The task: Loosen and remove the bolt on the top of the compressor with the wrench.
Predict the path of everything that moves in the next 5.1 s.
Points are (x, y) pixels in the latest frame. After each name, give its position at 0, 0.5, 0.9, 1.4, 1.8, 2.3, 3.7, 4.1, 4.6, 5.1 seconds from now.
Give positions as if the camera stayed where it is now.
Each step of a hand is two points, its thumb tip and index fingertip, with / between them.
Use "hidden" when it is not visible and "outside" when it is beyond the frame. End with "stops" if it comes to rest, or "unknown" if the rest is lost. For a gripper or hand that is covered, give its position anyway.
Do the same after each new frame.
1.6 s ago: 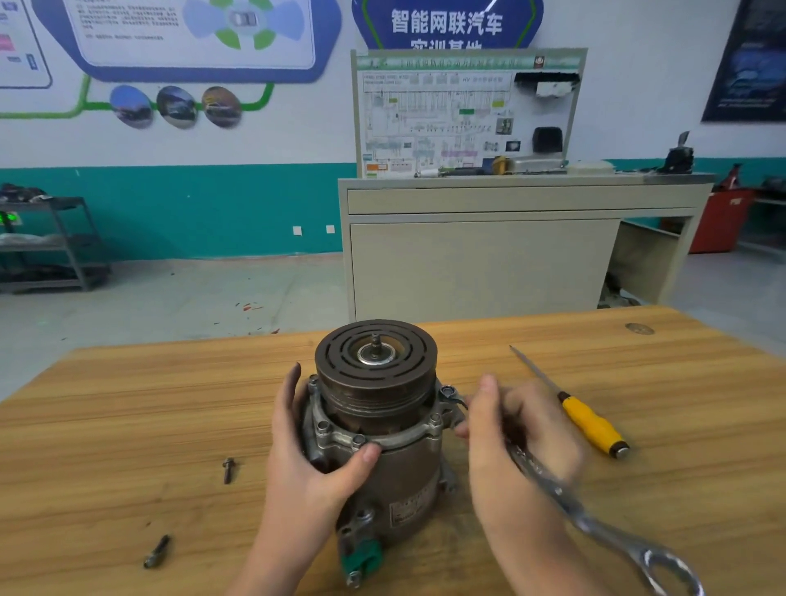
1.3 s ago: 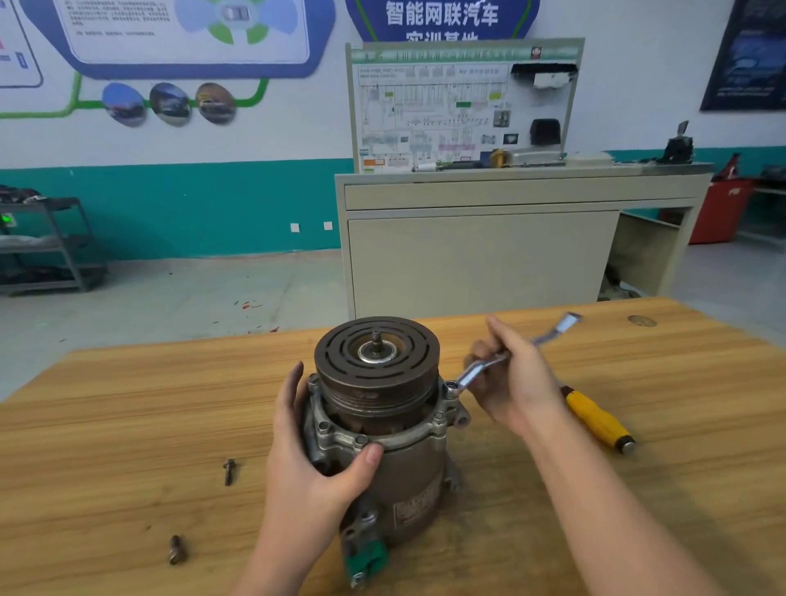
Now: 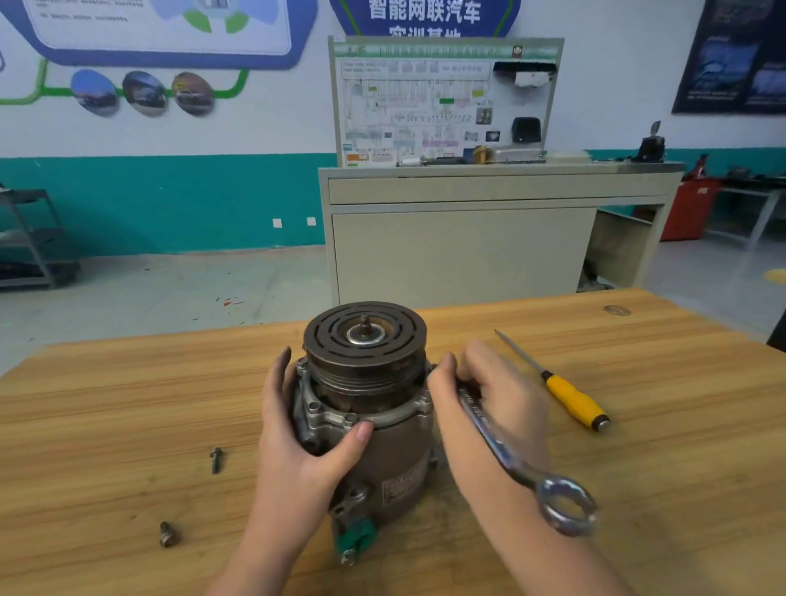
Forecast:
silver offset ring wrench: (497, 445) (481, 308) (581, 359) (490, 384) (443, 415) (538, 326) (532, 345) (584, 358) (563, 412) (574, 330)
left hand: (378, 434)/(292, 341) (388, 447)/(298, 337) (380, 442)/(289, 343) (378, 439)/(286, 344) stops
right hand: (435, 364)/(465, 408) (438, 303)/(466, 317) (472, 330)/(502, 368) (431, 347)/(460, 388) (420, 378)/(439, 400) (476, 308)/(513, 332) (468, 331)/(499, 347) (489, 322)/(518, 368) (455, 349)/(486, 388) (499, 314)/(528, 343)

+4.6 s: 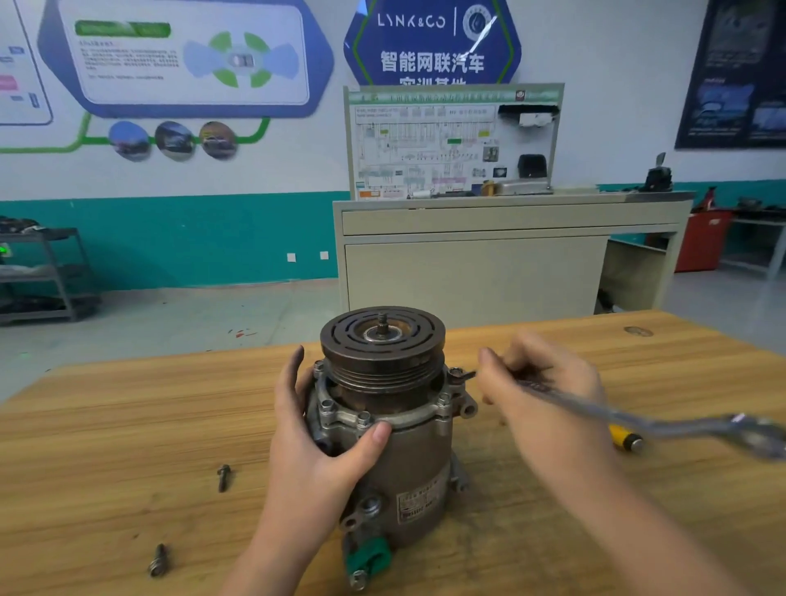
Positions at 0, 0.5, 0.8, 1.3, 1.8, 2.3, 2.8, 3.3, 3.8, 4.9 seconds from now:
silver offset ring wrench: (596, 410) (600, 328) (598, 370) (552, 340) (558, 402) (549, 412) (525, 410) (530, 410) (529, 413) (508, 415)
left hand: (389, 440)/(303, 342) (393, 439)/(305, 342) (390, 441)/(304, 341) (397, 443)/(304, 340) (399, 441)/(309, 336) (389, 438)/(313, 340) (397, 437)/(319, 341) (401, 437)/(319, 339) (399, 437)/(324, 343) (397, 437)/(329, 343)
right hand: (475, 348)/(510, 387) (519, 317)/(552, 342) (480, 334)/(521, 365) (488, 336)/(525, 349) (443, 381)/(488, 374) (453, 382)/(488, 371) (449, 382)/(489, 362) (443, 373)/(489, 357) (453, 370)/(492, 359) (452, 368)/(492, 359)

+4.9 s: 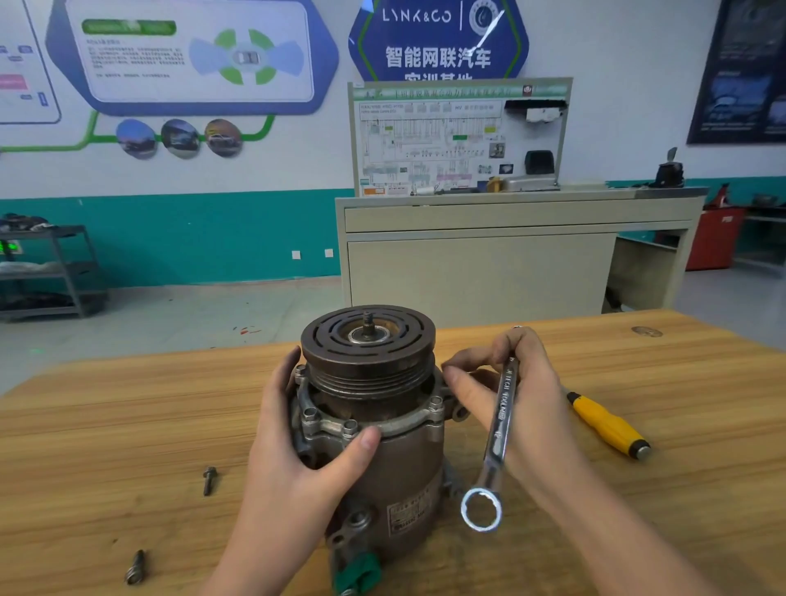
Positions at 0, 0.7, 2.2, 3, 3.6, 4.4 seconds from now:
silver offset ring wrench: (501, 421) (497, 425) (526, 434) (573, 456) (609, 420) (601, 454)
short steel flange bolt: (443, 371) (444, 371) (442, 373) (439, 378) (311, 434) (51, 550)
left hand: (378, 446)/(308, 343) (379, 445)/(313, 344) (380, 443)/(311, 343) (426, 426)/(400, 345) (100, 506)/(109, 501) (456, 429)/(325, 361)
right hand: (442, 369)/(485, 361) (441, 373)/(473, 364) (444, 374)/(472, 353) (457, 397)/(492, 377) (504, 355)/(497, 381) (489, 381)/(451, 386)

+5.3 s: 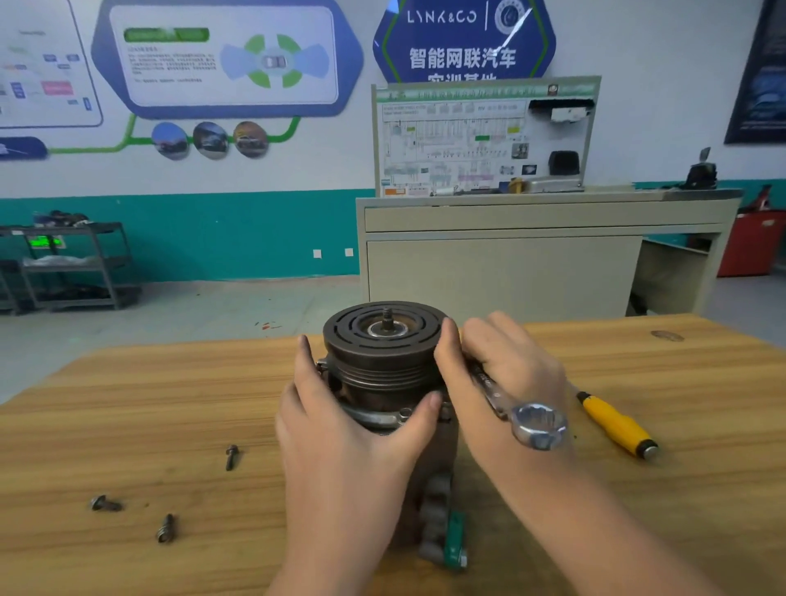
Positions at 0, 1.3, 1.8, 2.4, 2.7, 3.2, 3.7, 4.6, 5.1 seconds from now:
silver offset ring wrench: (494, 393) (605, 378) (581, 371) (482, 321) (562, 289) (566, 435) (566, 298) (515, 440) (507, 320)
metal compressor with pulley: (391, 430) hidden (377, 427) (366, 411) (362, 415) (371, 419) (370, 413) stops
right hand: (447, 325)/(470, 375) (504, 334)/(520, 369) (474, 334)/(491, 356) (461, 295)/(466, 325) (487, 277)/(532, 304) (475, 340)/(502, 390) (503, 265)/(521, 290) (443, 333)/(479, 373) (490, 290)/(499, 319)

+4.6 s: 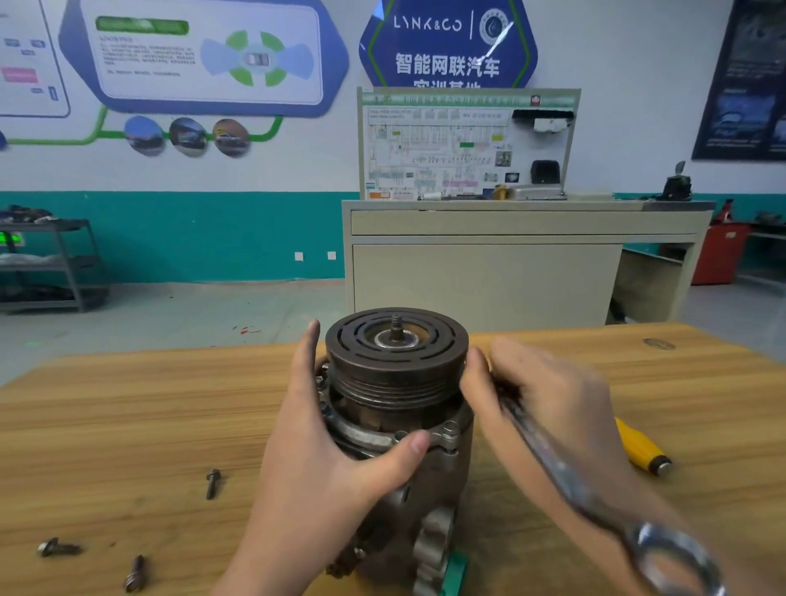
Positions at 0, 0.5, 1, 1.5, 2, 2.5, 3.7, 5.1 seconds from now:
silver offset ring wrench: (559, 473) (526, 331) (630, 398) (545, 337) (644, 375) (594, 354) (557, 333) (661, 387)
left hand: (441, 470)/(319, 306) (441, 467)/(313, 311) (436, 461)/(332, 312) (436, 459)/(336, 312) (437, 457)/(332, 311) (436, 453)/(335, 312) (434, 455)/(335, 314) (435, 461)/(328, 311)
right hand: (467, 348)/(514, 395) (506, 298)/(517, 330) (519, 340)/(540, 394) (505, 310)/(527, 340) (529, 327)/(558, 377) (513, 333)/(554, 365) (507, 315)/(521, 344) (626, 308)/(517, 355)

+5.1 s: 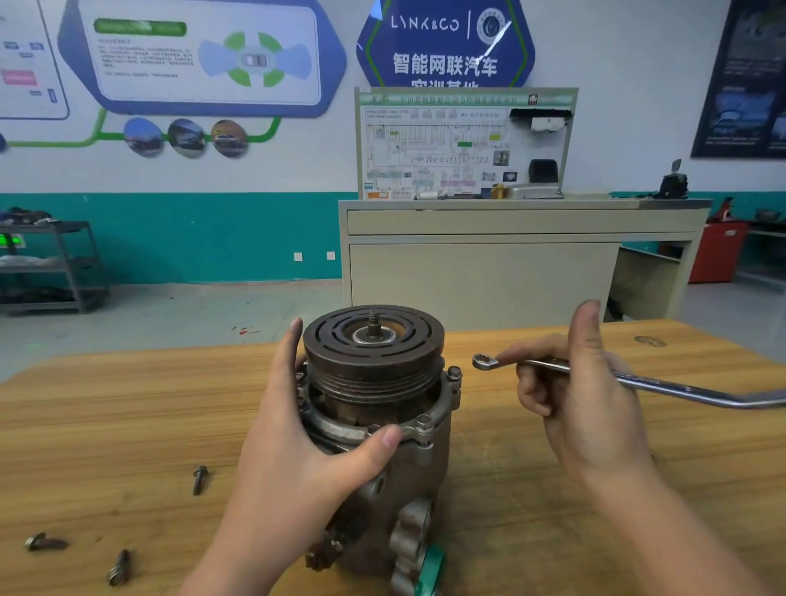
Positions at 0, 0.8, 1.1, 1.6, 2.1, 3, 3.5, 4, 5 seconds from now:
silver offset ring wrench: (626, 380) (605, 436) (632, 427) (477, 321) (640, 373) (578, 298) (589, 339) (603, 385) (614, 412)
metal compressor with pulley: (377, 439) (384, 440) (385, 439) (390, 416) (380, 420) (378, 417) (376, 424) (375, 418) (377, 425)
left hand: (403, 452)/(303, 307) (481, 378)/(472, 351) (481, 371)/(468, 346) (439, 519)/(266, 370) (382, 478)/(283, 370) (387, 485)/(303, 400) (382, 490)/(302, 412) (386, 485)/(303, 406) (380, 487)/(298, 403)
right hand: (592, 302)/(492, 350) (502, 332)/(485, 354) (557, 371)/(541, 382) (463, 303)/(469, 311) (530, 328)/(571, 376) (529, 267)/(543, 305) unknown

